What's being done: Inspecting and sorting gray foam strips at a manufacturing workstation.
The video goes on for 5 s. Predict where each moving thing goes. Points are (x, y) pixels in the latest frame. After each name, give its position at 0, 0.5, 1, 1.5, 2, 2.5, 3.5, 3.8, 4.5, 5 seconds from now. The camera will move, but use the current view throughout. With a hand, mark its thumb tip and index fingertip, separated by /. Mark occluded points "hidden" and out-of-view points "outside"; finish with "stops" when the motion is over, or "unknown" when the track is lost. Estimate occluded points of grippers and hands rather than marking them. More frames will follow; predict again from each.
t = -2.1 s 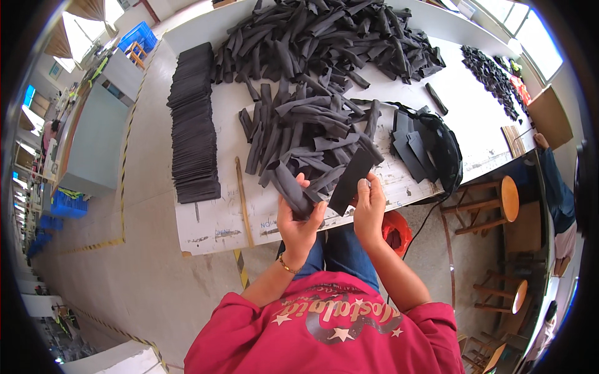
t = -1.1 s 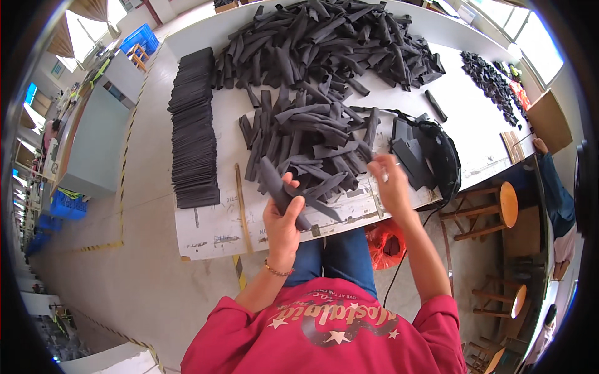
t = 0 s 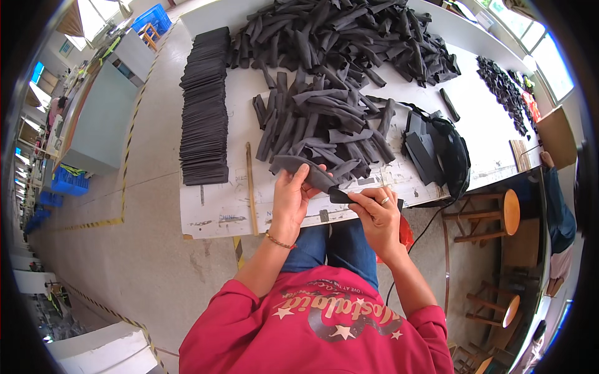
gray fabric sleeve: (304, 172) (309, 174) (303, 171) (294, 176) (297, 178) (298, 179) (298, 179) (295, 176) (285, 179) (294, 180)
flat black insert strip: (348, 197) (356, 193) (347, 191) (336, 201) (343, 195) (340, 194) hidden hidden hidden hidden
left hand: (305, 165)/(307, 162) (312, 169)/(311, 164) (328, 174)/(326, 161) (323, 174)/(329, 171) (319, 170)/(326, 169) (299, 164)/(313, 156) (304, 170)/(318, 159) (298, 167)/(315, 156) (286, 168)/(304, 156) (281, 167)/(294, 151)
right hand: (353, 207)/(353, 197) (362, 201)/(361, 191) (345, 203)/(350, 184) (331, 208)/(336, 193) (339, 204)/(342, 197) (337, 205)/(340, 199) (334, 199)/(338, 195) (331, 198)/(333, 191) (330, 182)/(327, 188) (325, 196)/(327, 190)

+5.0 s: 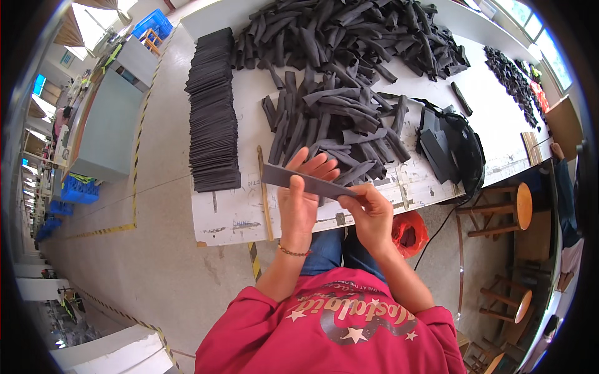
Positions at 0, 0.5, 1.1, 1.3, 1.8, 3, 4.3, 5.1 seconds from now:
gray fabric sleeve: (309, 184) (355, 201) (386, 203) stops
gray fabric sleeve: hidden hidden hidden hidden (359, 202) (360, 197) (362, 201) (376, 209)
left hand: (295, 173)/(308, 156) (291, 183)/(297, 177) (347, 170)/(347, 166) (350, 174)/(348, 172) (362, 181)/(365, 182) (356, 199)/(357, 196) (364, 208)/(359, 205) (362, 212)/(365, 203)
right hand: (341, 200)/(343, 195) (383, 209)/(388, 210) (432, 164)/(434, 163) (401, 172)/(402, 173) (369, 193)/(373, 195) (389, 182)/(391, 181) (372, 188)/(376, 169) (387, 176)/(386, 155)

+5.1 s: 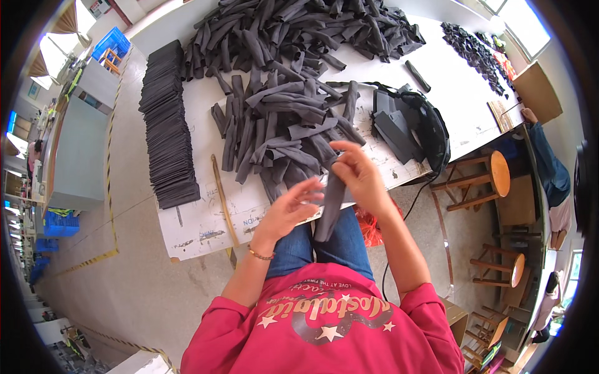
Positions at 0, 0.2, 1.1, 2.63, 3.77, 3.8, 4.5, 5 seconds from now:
gray fabric sleeve: (330, 202) (314, 198) (307, 196) (276, 179) (267, 182) (267, 182) (269, 187) (271, 194)
flat black insert strip: hidden hidden (395, 129) (325, 191) (318, 191) (319, 191) (318, 193) (319, 196)
left hand: (318, 207)/(320, 197) (313, 204)/(322, 203) (310, 199)/(313, 190) (279, 182)/(276, 170) (294, 186)/(269, 169) (294, 186)/(269, 169) (303, 192)/(273, 174) (295, 187)/(274, 172)
right hand: (337, 167)/(333, 146) (352, 153)/(352, 140) (397, 134)/(399, 131) (329, 198)/(327, 189) (325, 199)/(320, 186) (324, 199)/(321, 186) (322, 200)/(318, 187) (318, 203)/(316, 189)

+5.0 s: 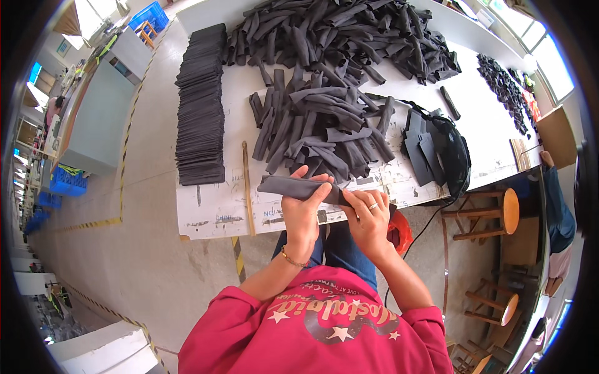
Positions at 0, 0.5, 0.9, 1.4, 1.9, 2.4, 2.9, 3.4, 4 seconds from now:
gray fabric sleeve: (301, 189) (301, 186) (301, 181) (287, 174) (296, 177) (314, 182) (312, 186) (319, 200) (318, 198)
flat black insert strip: (348, 199) (346, 198) (345, 196) (358, 193) (363, 188) (360, 185) (360, 197) (371, 211) (381, 205)
left hand: (327, 186)/(308, 168) (324, 176)/(310, 163) (312, 164)/(309, 157) (313, 171)/(302, 153) (309, 168)/(314, 164) (311, 171)/(323, 175) (322, 181)/(332, 180) (334, 200)/(342, 195) (327, 191)/(335, 185)
right hand: (345, 205)/(347, 191) (345, 205)/(346, 190) (348, 205)/(347, 190) (355, 202)/(358, 187) (351, 196)/(359, 177) (336, 190)/(342, 176) (343, 203)/(344, 187) (354, 220)/(353, 205) (372, 213)/(376, 192)

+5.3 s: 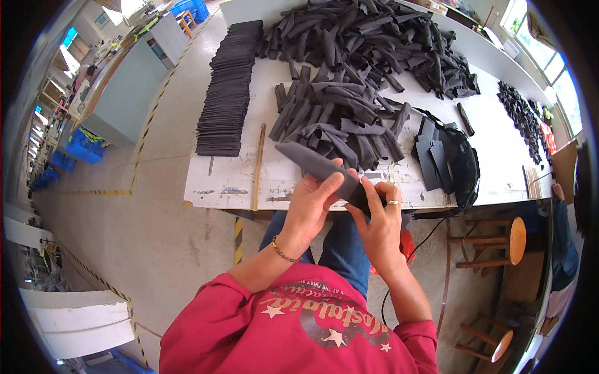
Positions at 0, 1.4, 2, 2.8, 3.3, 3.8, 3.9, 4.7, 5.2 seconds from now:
gray fabric sleeve: (316, 168) (299, 167) (300, 169) (303, 171) (301, 172) (295, 171) (295, 171) (315, 172) (381, 183)
flat black insert strip: (361, 196) (340, 198) (356, 193) hidden hidden hidden hidden hidden hidden
left hand: (335, 171)/(342, 166) (325, 167)/(334, 169) (305, 153)/(324, 148) (322, 167)/(341, 163) (319, 166)/(339, 162) (312, 162)/(333, 160) (309, 162)/(331, 158) (293, 157)/(302, 152) (265, 139)/(271, 136)
right hand: (354, 207)/(364, 181) (336, 205)/(341, 192) (351, 203)/(355, 197) (342, 198)/(342, 194) (342, 199)/(342, 193) (330, 199)/(335, 194) (328, 193)/(332, 194) (350, 187)/(353, 181) (402, 201)/(403, 205)

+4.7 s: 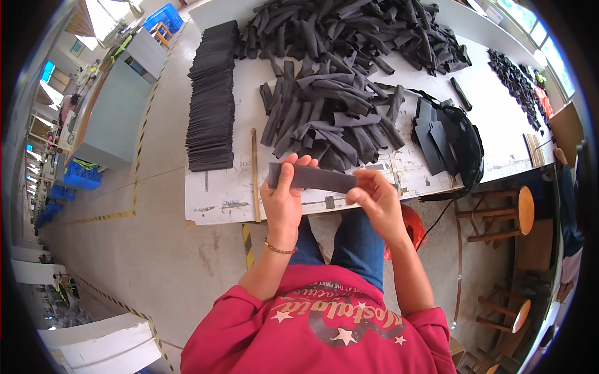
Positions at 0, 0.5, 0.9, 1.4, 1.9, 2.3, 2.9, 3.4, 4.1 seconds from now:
gray fabric sleeve: (314, 179) (384, 175) (369, 187) (385, 187) (385, 187) (385, 187) (385, 187) (385, 187) hidden
gray fabric sleeve: hidden hidden (299, 136) (312, 157) (350, 173) (335, 175) (334, 176) (334, 179) (328, 165)
flat black insert strip: hidden hidden hidden hidden hidden (448, 145) (437, 141) (442, 140) (352, 170)
left hand: (288, 165)/(297, 157) (256, 148)/(262, 143) (301, 144)/(296, 136) (283, 148)/(284, 145) (286, 135)/(288, 131) (324, 167)/(335, 163) (331, 175)/(336, 169) (335, 179)/(337, 170) (337, 169)/(340, 152)
right hand: (353, 187)/(354, 180) (407, 191)/(409, 195) (395, 191)/(407, 177) (343, 165)/(336, 150) (360, 181)/(356, 171) (411, 165)/(414, 154) (433, 152)/(437, 148) (451, 134)/(453, 132) (353, 187)/(360, 174)

